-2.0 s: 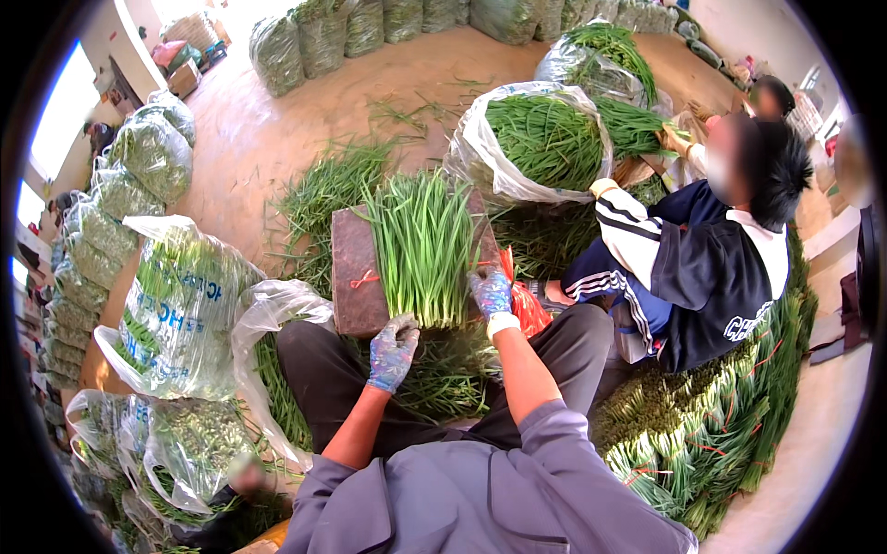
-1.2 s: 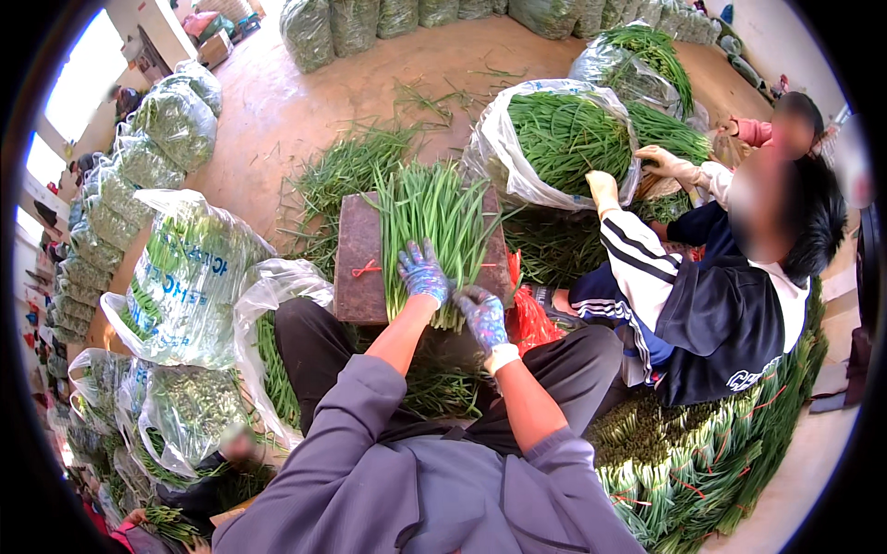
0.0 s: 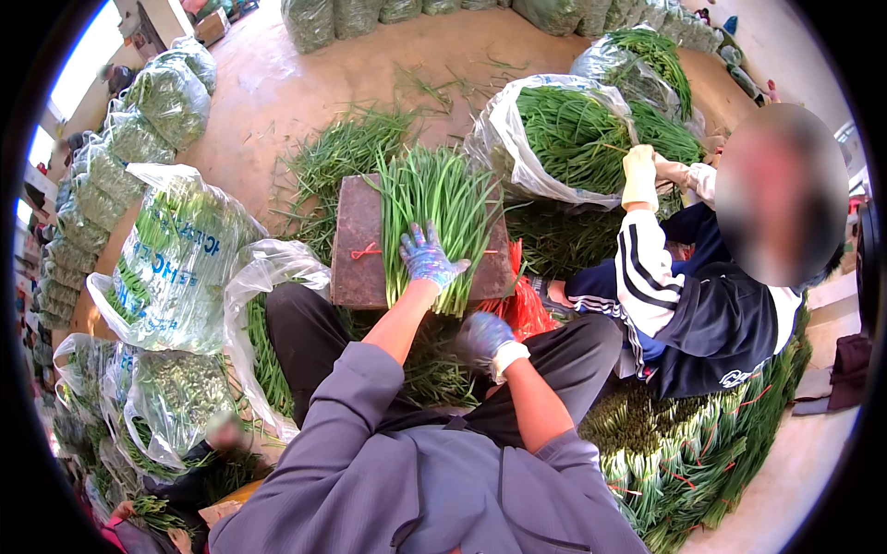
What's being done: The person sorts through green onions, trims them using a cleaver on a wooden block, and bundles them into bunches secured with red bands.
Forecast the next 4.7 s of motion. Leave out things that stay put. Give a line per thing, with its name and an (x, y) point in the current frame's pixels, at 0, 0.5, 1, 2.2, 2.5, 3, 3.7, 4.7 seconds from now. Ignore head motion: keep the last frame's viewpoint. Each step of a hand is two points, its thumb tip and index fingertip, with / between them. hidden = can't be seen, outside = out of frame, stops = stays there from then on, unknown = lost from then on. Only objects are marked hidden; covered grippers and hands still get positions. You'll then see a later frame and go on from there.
handful of green onions: hidden hidden hidden hidden (308, 318) (277, 358) (282, 347) (253, 242)
left hand: (470, 262)/(430, 217) (427, 263)/(418, 254) (298, 290)/(292, 282) (342, 302)/(309, 288) (313, 316)/(299, 301) (293, 365)/(266, 345) (279, 351)/(261, 341) (274, 270)/(310, 238)
right hand: (466, 335)/(468, 329) (451, 268)/(451, 258) (493, 261)/(493, 261) (455, 272)/(455, 264) (416, 255)/(415, 248) (261, 344)/(262, 295) (266, 308)/(268, 290) (285, 192)/(297, 171)

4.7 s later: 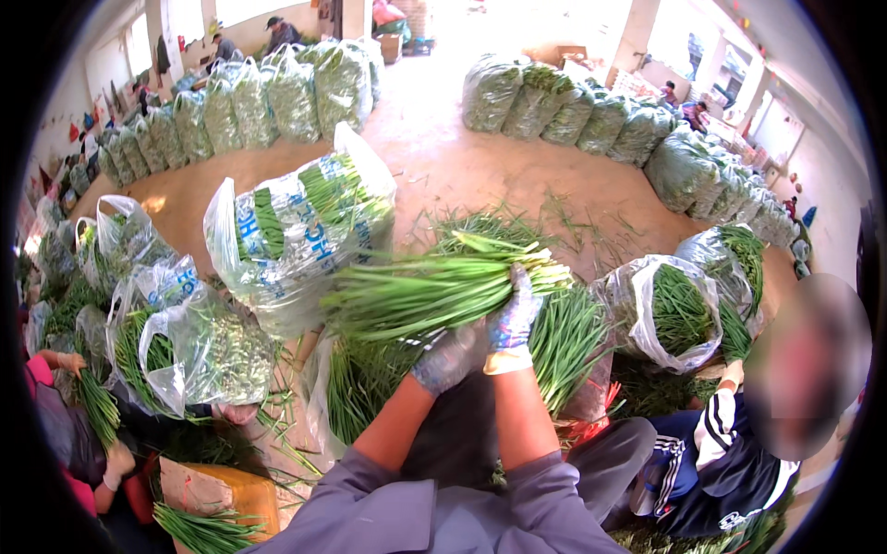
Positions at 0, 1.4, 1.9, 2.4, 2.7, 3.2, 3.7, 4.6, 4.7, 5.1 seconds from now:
handful of green onions: (450, 287) (424, 313) (456, 334) (453, 348) (466, 344) (438, 330) (423, 317) (414, 309) (417, 308) (391, 304)
left hand: (468, 322)/(492, 310) (417, 316)/(432, 285) (449, 354)/(479, 331) (443, 368)/(479, 351) (450, 368)/(484, 350) (442, 331)/(458, 303) (429, 309)/(435, 293) (413, 297)/(418, 281) (411, 292)/(416, 274) (382, 282)/(390, 279)
right hand: (516, 268)/(523, 255) (504, 429)/(494, 432) (484, 369)/(485, 341) (505, 370)/(507, 361) (513, 348)/(511, 343) (643, 364)/(634, 360) (511, 417)/(523, 383) (501, 383)/(525, 344) (502, 385)/(507, 364) (491, 410)/(512, 362)

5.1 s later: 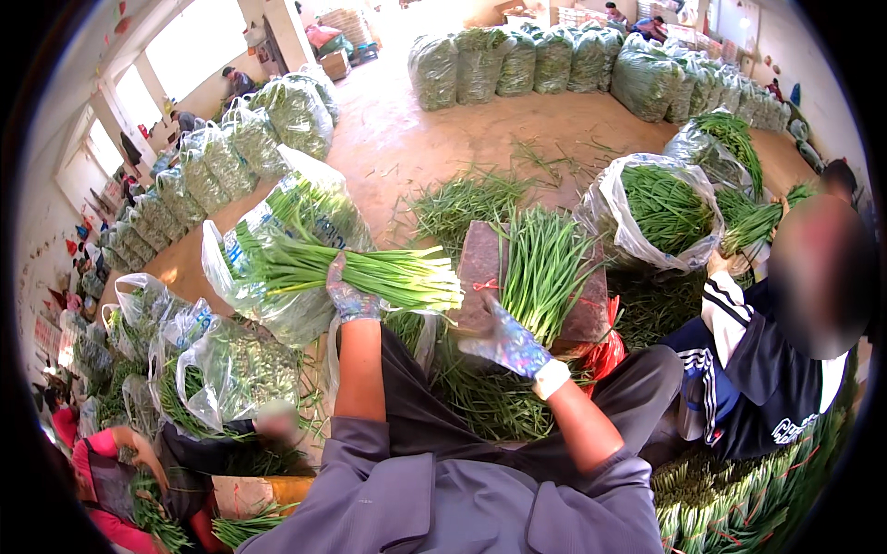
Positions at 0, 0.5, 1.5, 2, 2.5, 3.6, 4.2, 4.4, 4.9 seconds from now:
handful of green onions: (353, 271) (375, 274) (346, 263) (393, 259) (367, 268) (352, 275) (378, 272) (382, 278) (371, 286)
left hand: (340, 255)/(347, 251) (359, 259)/(367, 251) (324, 253)/(332, 244) (359, 247)/(371, 239) (345, 254)/(355, 249) (354, 266)/(363, 262) (385, 271)/(391, 258) (386, 275)/(380, 252) (367, 279)/(366, 254)
right hand: (468, 347)/(484, 298) (453, 305)/(446, 296) (489, 294)/(478, 289) (420, 312)/(427, 288) (445, 319)/(444, 312) (457, 337)/(452, 329) (447, 316)/(452, 304) (463, 313)/(460, 312) (459, 335)/(462, 319)

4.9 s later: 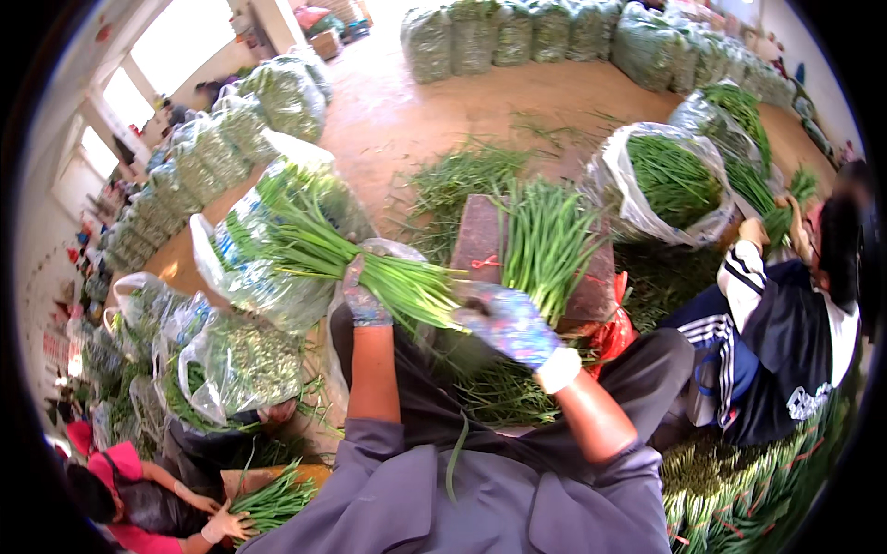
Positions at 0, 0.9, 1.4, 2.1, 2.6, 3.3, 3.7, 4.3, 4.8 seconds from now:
handful of green onions: (363, 269) (365, 265) (362, 269) (369, 260) (377, 255) (359, 267) (369, 254) (373, 275) (374, 257)
left hand: (358, 262)/(356, 235) (335, 255)/(341, 232) (330, 260)/(339, 233) (349, 261)/(360, 227) (359, 268)/(366, 260) (336, 269)/(347, 232) (369, 272)/(381, 231) (350, 266)/(355, 241) (363, 270)/(370, 238)
right hand: (456, 319)/(459, 300) (470, 363)/(469, 358) (487, 318)/(491, 299) (459, 302)/(459, 284) (464, 301)/(466, 289) (524, 343)/(520, 332) (443, 289)/(440, 277) (514, 346)/(507, 337) (461, 295)/(465, 286)

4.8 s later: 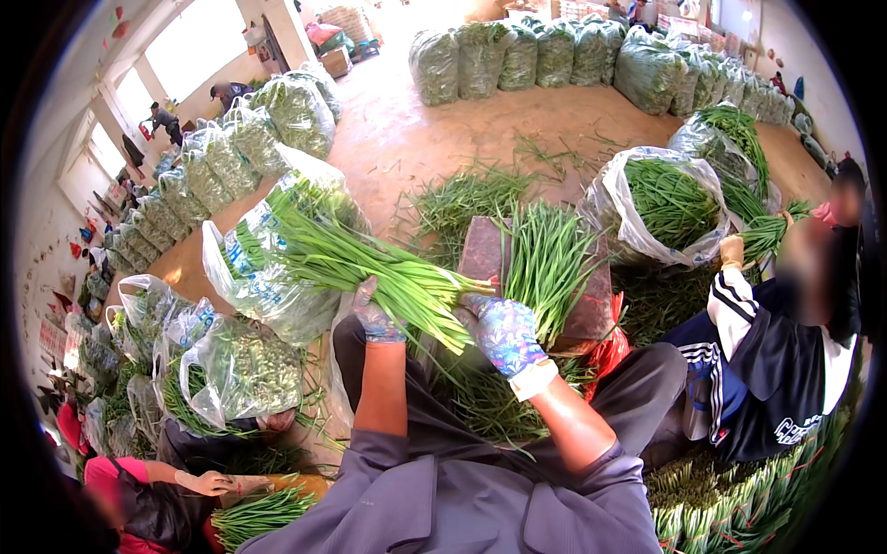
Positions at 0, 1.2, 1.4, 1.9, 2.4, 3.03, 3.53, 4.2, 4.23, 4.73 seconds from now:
handful of green onions: (377, 274) (415, 253) (451, 265) (481, 268) (449, 292) (460, 294) (463, 299) (462, 301) (476, 303) (473, 309)
left hand: (367, 286)/(373, 256) (426, 263)/(441, 246) (443, 264)/(459, 255) (453, 344)/(449, 328) (452, 311)/(464, 295) (457, 310)/(484, 284) (454, 305)/(474, 278) (456, 302)/(482, 294) (458, 304)/(485, 295) (466, 305)/(496, 300)
right hand: (459, 312)/(463, 304) (445, 333)/(460, 271) (465, 327)/(469, 291) (482, 323)/(470, 302) (475, 348)/(457, 328) (509, 300)/(510, 286) (484, 314)/(486, 298) (473, 337)/(468, 319) (475, 338)/(470, 320) (483, 315)/(480, 300)

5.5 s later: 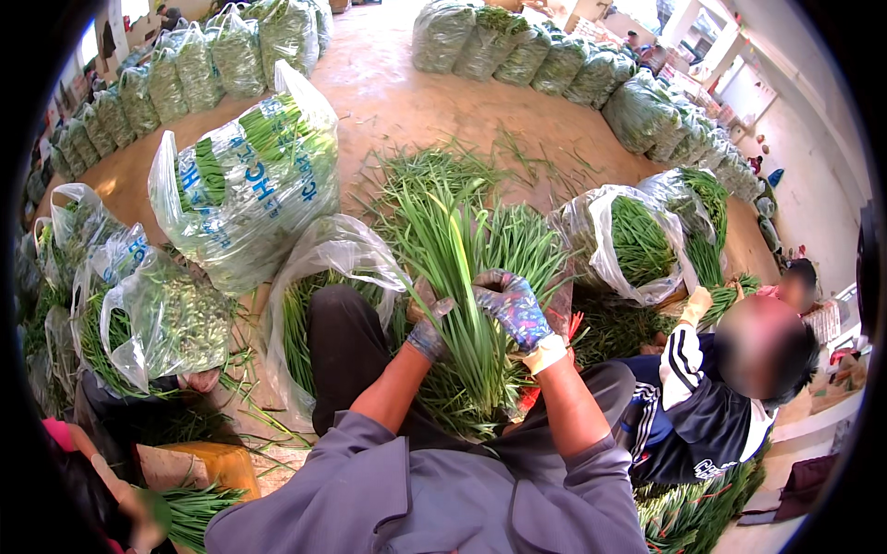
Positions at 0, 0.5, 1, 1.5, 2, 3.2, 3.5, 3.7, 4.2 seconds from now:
handful of green onions: (457, 302) (469, 305) (440, 296) (416, 284) (385, 280) (456, 292) (428, 293) stops
left hand: (456, 300)/(487, 289) (457, 299)/(476, 293) (439, 291)/(448, 278) (417, 275)/(427, 259) (372, 260)/(369, 275) (427, 285)/(473, 283) (424, 282)/(436, 265) (426, 282)/(439, 265) (422, 276)/(441, 274)
right hand: (471, 292)/(472, 291) (488, 295)/(491, 289) (554, 277)/(544, 282) (501, 342)/(510, 318) (583, 346)/(565, 337) (475, 319)/(450, 326) (483, 323)/(478, 316) (462, 335)/(466, 321) (481, 323)/(480, 307)

